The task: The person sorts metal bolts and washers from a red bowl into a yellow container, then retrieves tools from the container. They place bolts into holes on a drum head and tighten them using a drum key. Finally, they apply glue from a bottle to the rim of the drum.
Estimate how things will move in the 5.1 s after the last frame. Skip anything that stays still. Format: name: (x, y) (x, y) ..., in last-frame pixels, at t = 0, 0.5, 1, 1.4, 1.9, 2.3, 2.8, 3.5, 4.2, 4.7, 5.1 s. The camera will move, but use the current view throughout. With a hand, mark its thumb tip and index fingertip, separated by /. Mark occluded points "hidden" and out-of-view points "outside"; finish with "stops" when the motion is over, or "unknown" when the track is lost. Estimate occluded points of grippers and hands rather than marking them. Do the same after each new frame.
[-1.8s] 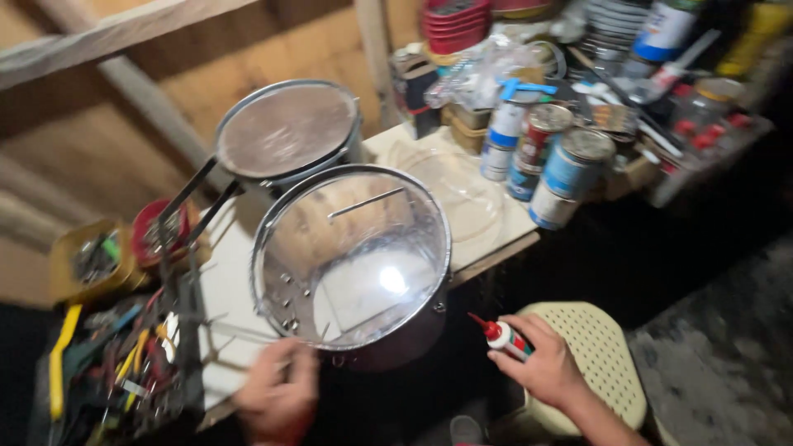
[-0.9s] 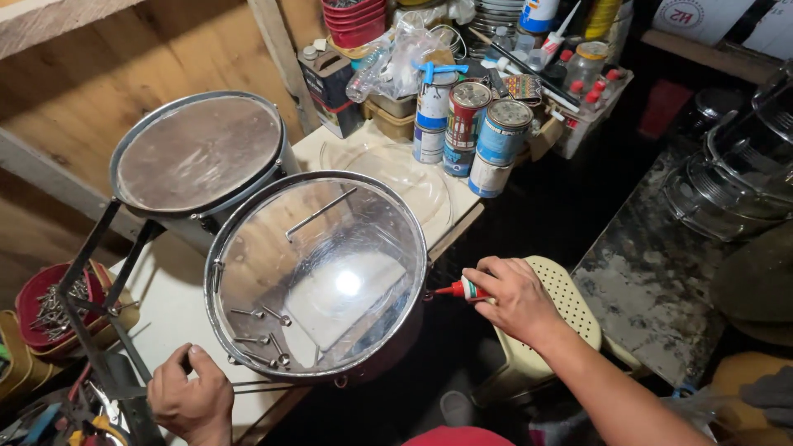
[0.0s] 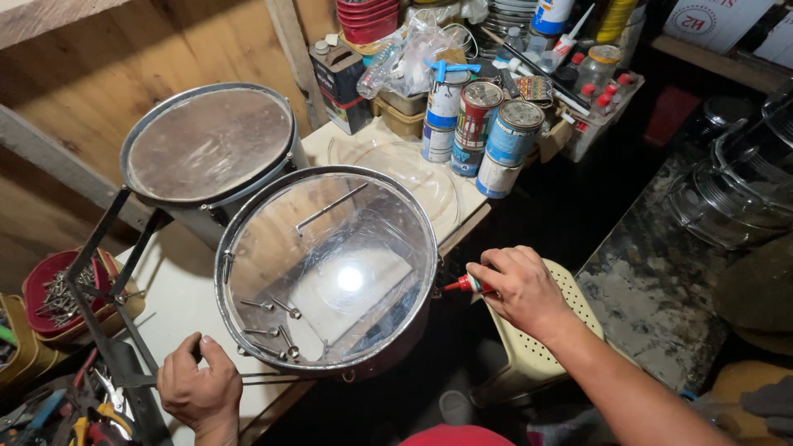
small glue bottle with red nozzle: (476, 284) (478, 281) (507, 280) (487, 232) (464, 232) (461, 233) (463, 214) (462, 212) (444, 228) (422, 217) (420, 214)
twin drum set with metal carrier frame: (322, 264) (322, 264) (322, 264) (326, 279) (306, 306) (307, 309) (320, 290) (285, 310) (279, 330) (285, 313) (289, 309)
left hand: (202, 343)/(197, 337) (207, 341)/(193, 334) (241, 363)/(175, 393) (231, 380)/(212, 375) (178, 366)/(152, 374) (173, 372)/(170, 379) (197, 377)/(200, 386) (151, 390)/(157, 391) (143, 433)/(160, 434) (153, 421)/(168, 425) (161, 420)/(166, 430)
right hand: (479, 299)/(472, 268) (487, 294)/(476, 266) (491, 290)/(505, 265) (476, 247)/(481, 218) (473, 241)/(457, 220) (468, 241)/(454, 221) (466, 225)/(456, 201) (467, 224)/(454, 201) (448, 237)/(435, 216) (426, 229)/(416, 208) (429, 221)/(414, 204)

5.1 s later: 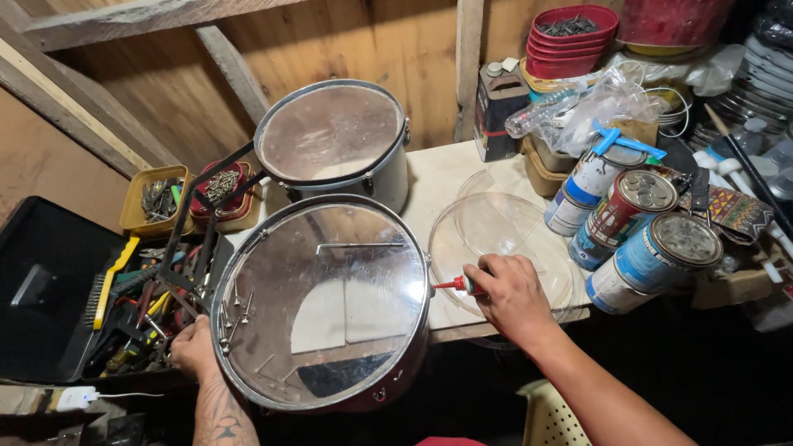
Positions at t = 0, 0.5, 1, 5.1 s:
small glue bottle with red nozzle: (468, 284) (464, 279) (460, 275) (530, 195)
right hand: (476, 295)/(467, 271) (479, 279)/(465, 267) (475, 264)/(462, 263) (513, 205)/(535, 183)

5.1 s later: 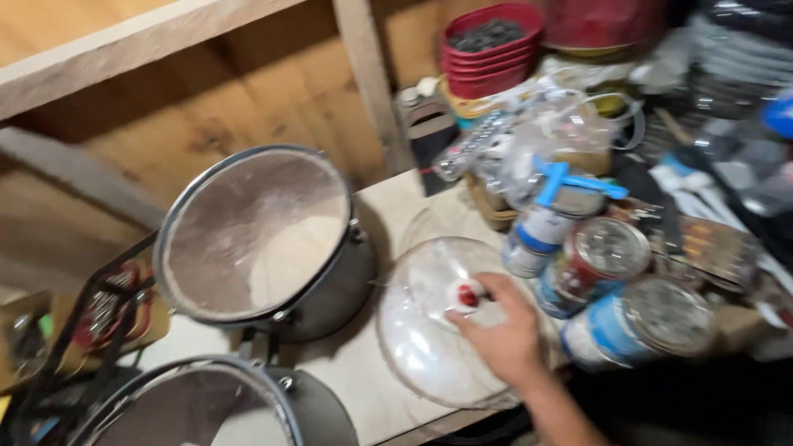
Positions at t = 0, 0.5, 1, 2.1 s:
small glue bottle with red nozzle: (468, 299) (702, 261) (495, 289) outside
twin drum set with metal carrier frame: hidden hidden (217, 437) outside
right hand: (449, 314)/(471, 282) (681, 264)/(715, 243) (488, 310)/(504, 268) outside

